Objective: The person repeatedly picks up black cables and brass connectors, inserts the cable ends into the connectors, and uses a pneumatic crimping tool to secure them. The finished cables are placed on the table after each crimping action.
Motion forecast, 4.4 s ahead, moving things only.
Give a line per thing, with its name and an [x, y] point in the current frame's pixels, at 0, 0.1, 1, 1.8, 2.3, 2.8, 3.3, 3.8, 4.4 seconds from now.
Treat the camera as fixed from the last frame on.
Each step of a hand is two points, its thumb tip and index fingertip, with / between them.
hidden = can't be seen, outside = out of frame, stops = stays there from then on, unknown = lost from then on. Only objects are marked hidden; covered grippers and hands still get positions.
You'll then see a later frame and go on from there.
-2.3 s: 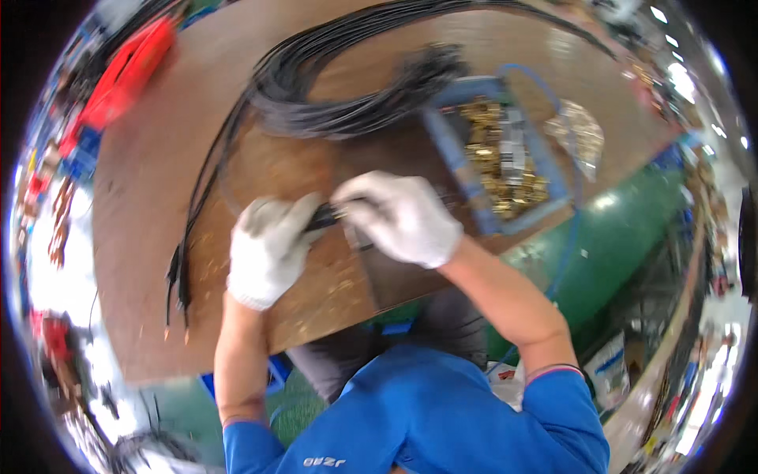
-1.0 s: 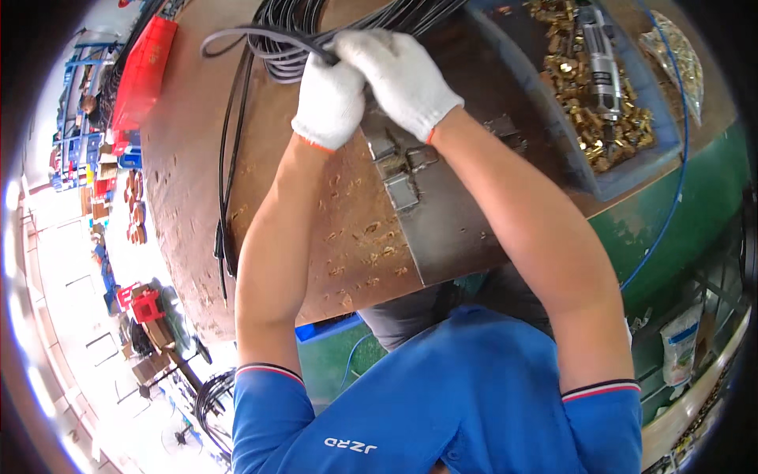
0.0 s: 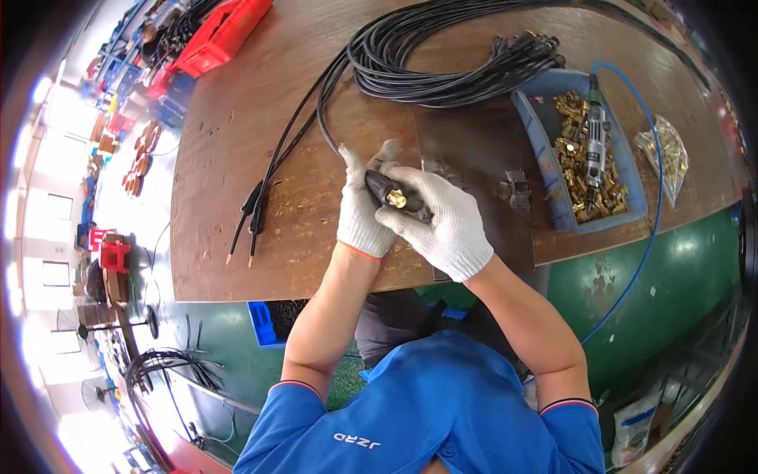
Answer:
black cable with plug sleeve: [257, 218] [257, 218] [271, 218] [367, 170] [360, 171] [347, 178] stops
brass connector: hidden hidden hidden hidden hidden hidden hidden [565, 109] [460, 165]
left hand: [339, 150]/[395, 146] [341, 149]/[397, 146] [274, 240]/[256, 222] [410, 207]/[422, 182] [416, 192]/[427, 173] [408, 194]/[424, 175] [408, 195]/[420, 175] [406, 192]/[420, 172] [406, 188]/[421, 163]
right hand: [384, 219]/[391, 171] [382, 219]/[388, 172] [433, 192]/[428, 182] [425, 210]/[430, 207] [567, 144]/[558, 131] [566, 146]/[562, 138] [565, 150]/[558, 135] [563, 118]/[555, 90] [470, 174]/[462, 154]

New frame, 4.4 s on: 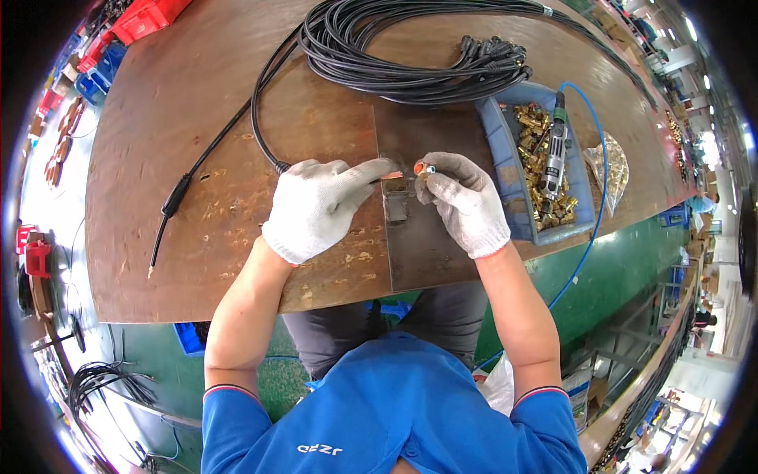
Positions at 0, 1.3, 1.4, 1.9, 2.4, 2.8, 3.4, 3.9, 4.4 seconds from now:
brass connector: [424, 169] [394, 185] stops
pneumatic tool with blue hose: [555, 152] [555, 152] [555, 152] [555, 152] [559, 139] [604, 156] [468, 126] [437, 123] [436, 122]
left hand: [362, 191]/[383, 165] [372, 196]/[380, 178] [372, 196]/[373, 184] stops
right hand: [436, 181]/[426, 158] [405, 193]/[399, 181] [403, 193]/[399, 181] [416, 181]/[415, 165] [546, 156]/[569, 128] [634, 133]/[612, 115] [448, 123]/[442, 97] [388, 149]/[389, 121] [384, 141]/[384, 121]

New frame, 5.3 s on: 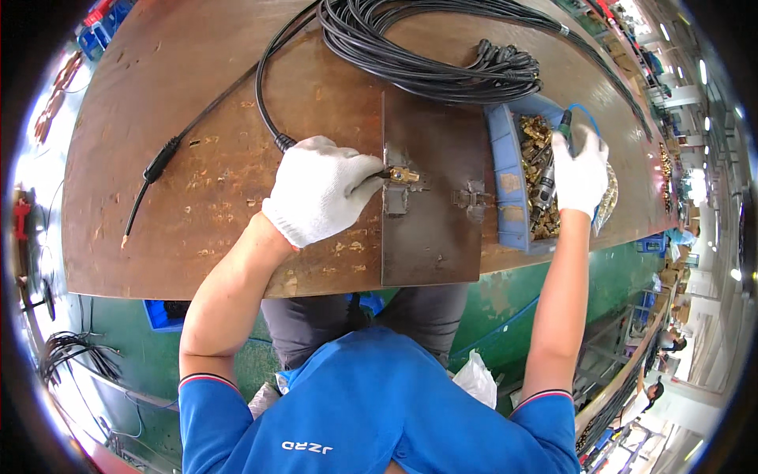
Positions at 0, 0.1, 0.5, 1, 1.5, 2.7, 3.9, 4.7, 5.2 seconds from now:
black cable with plug sleeve: [294, 149] [293, 148] [299, 150] [332, 144] [360, 170] [361, 188] [357, 154] [395, 88] [398, 101]
brass connector: [404, 174] [407, 174] [404, 179] [438, 150] [429, 181] [410, 202] [409, 159] hidden hidden
left hand: [374, 180]/[375, 172] [375, 179]/[377, 169] [375, 193]/[382, 173] [328, 157]/[345, 116] [358, 189]/[368, 147] [357, 208]/[371, 163] [359, 181]/[401, 133] [421, 68]/[415, 95] [423, 90]/[433, 100]
right hand: [560, 132]/[581, 129] [526, 134]/[530, 120] [411, 177]/[400, 175] [447, 140]/[429, 141] [423, 193]/[432, 169] [416, 222]/[427, 204] [401, 168]/[406, 159] [462, 65]/[416, 74] [420, 81]/[395, 88]

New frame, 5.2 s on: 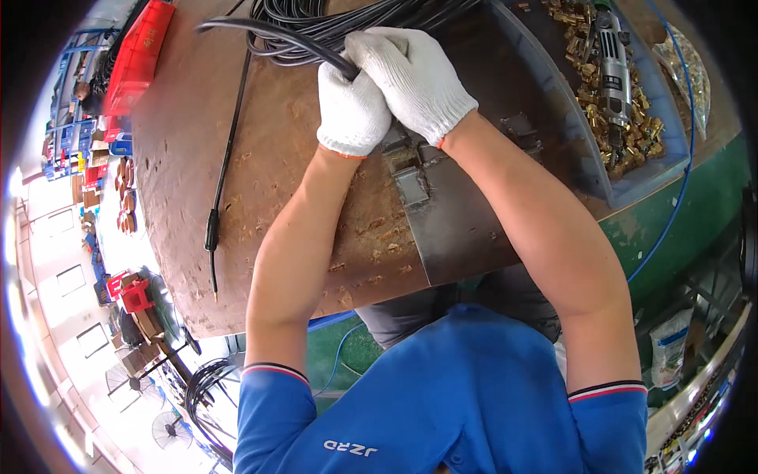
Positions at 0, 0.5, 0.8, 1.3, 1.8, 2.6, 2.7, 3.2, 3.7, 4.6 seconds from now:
black cable with plug sleeve: [355, 76] [346, 123] [352, 189] [350, 203] [387, 167] hidden hidden hidden hidden hidden
black cable with plug sleeve: [212, 230] [212, 230] [212, 230] [212, 230] [212, 230] [212, 230] [209, 237] [328, 229] [331, 202] [303, 215]
brass connector: hidden [387, 119] [381, 189] [365, 209] [442, 163] hidden hidden hidden hidden hidden
left hand: [377, 45]/[397, 47] [299, 87]/[342, 105] [297, 154]/[357, 142] [319, 158]/[355, 141] [304, 169]/[356, 141] [224, 269]/[203, 264] [225, 268]/[209, 259] [378, 266]/[381, 236] [403, 217]/[402, 204] [368, 192]/[386, 163]
right hand: [350, 45]/[348, 63] [421, 54]/[408, 56] [357, 232]/[355, 165] [350, 234]/[334, 199] [410, 189]/[406, 151] [439, 199]/[435, 177] [434, 202]/[429, 179] [470, 164]/[450, 159] [452, 224]/[469, 211] [555, 71]/[550, 66]

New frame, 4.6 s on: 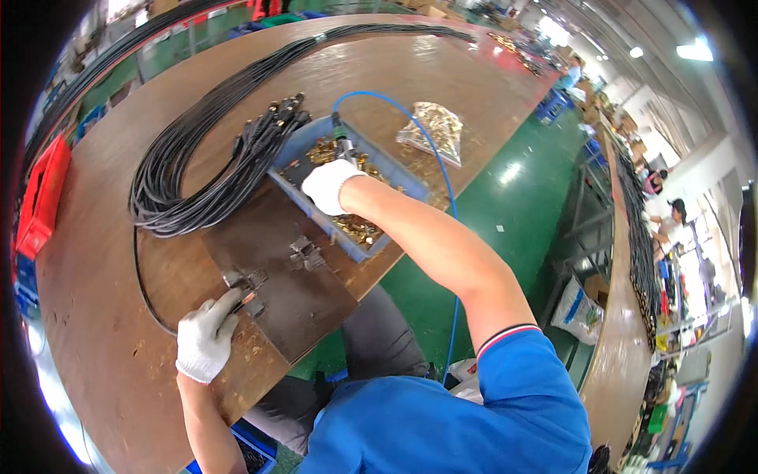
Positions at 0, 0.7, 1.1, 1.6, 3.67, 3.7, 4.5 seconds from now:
brass connector: hidden [302, 194] [274, 265] [263, 272] [244, 285] [243, 286] [251, 282]
pneumatic tool with blue hose: [347, 154] [347, 154] [347, 154] [347, 154] [347, 154] [347, 154] [391, 142]
left hand: [231, 317]/[236, 294] [234, 317]/[242, 292] [234, 311]/[238, 284] [234, 311]/[237, 280] [236, 301]/[235, 291] stops
right hand: [326, 200]/[325, 198] [308, 181]/[299, 181] [281, 259]/[268, 254] [270, 259]/[258, 265] [249, 280]/[246, 271] [249, 279]/[246, 271] [385, 115]/[383, 114]

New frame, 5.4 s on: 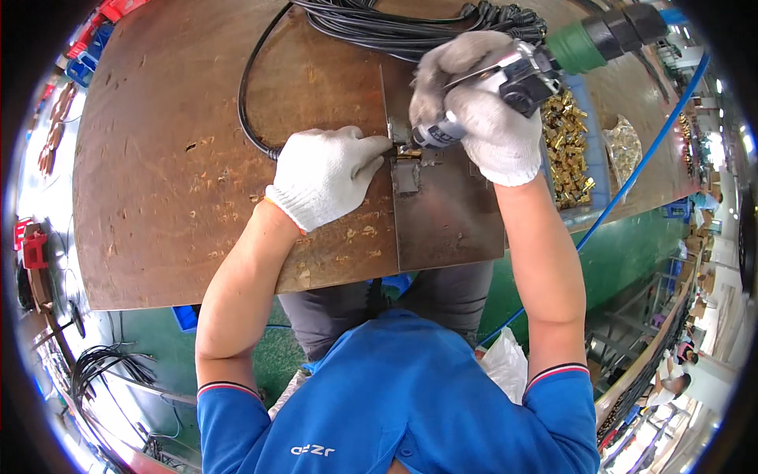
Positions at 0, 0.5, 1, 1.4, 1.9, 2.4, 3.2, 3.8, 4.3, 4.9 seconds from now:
black cable with plug sleeve: [284, 156] [285, 157] [282, 154] [279, 160] [281, 161] [290, 163] [329, 164] [361, 180] [378, 180] [370, 137]
brass connector: [409, 152] [406, 154] [403, 150] [407, 152] [413, 154] [418, 160] [415, 163] [406, 181] [417, 181] [426, 134]
pneumatic tool with blue hose: [503, 89] [471, 91] [499, 89] [612, 110] [569, 132] stops
left hand: [375, 159]/[383, 146] [373, 158]/[380, 147] [368, 157]/[379, 143] [369, 159]/[377, 145] [375, 163]/[379, 150] [376, 180]/[386, 156] [333, 184]/[335, 139] [362, 205]/[360, 159] [379, 205]/[377, 161] [384, 163]/[419, 86]
right hand: [450, 99]/[448, 58] [396, 111]/[405, 90] [434, 74]/[438, 53] [616, 75]/[615, 82] [574, 95]/[582, 87] [425, 157]/[416, 155] [425, 177]/[416, 150] [422, 195]/[421, 171] [430, 192]/[428, 174] [398, 133]/[398, 127]

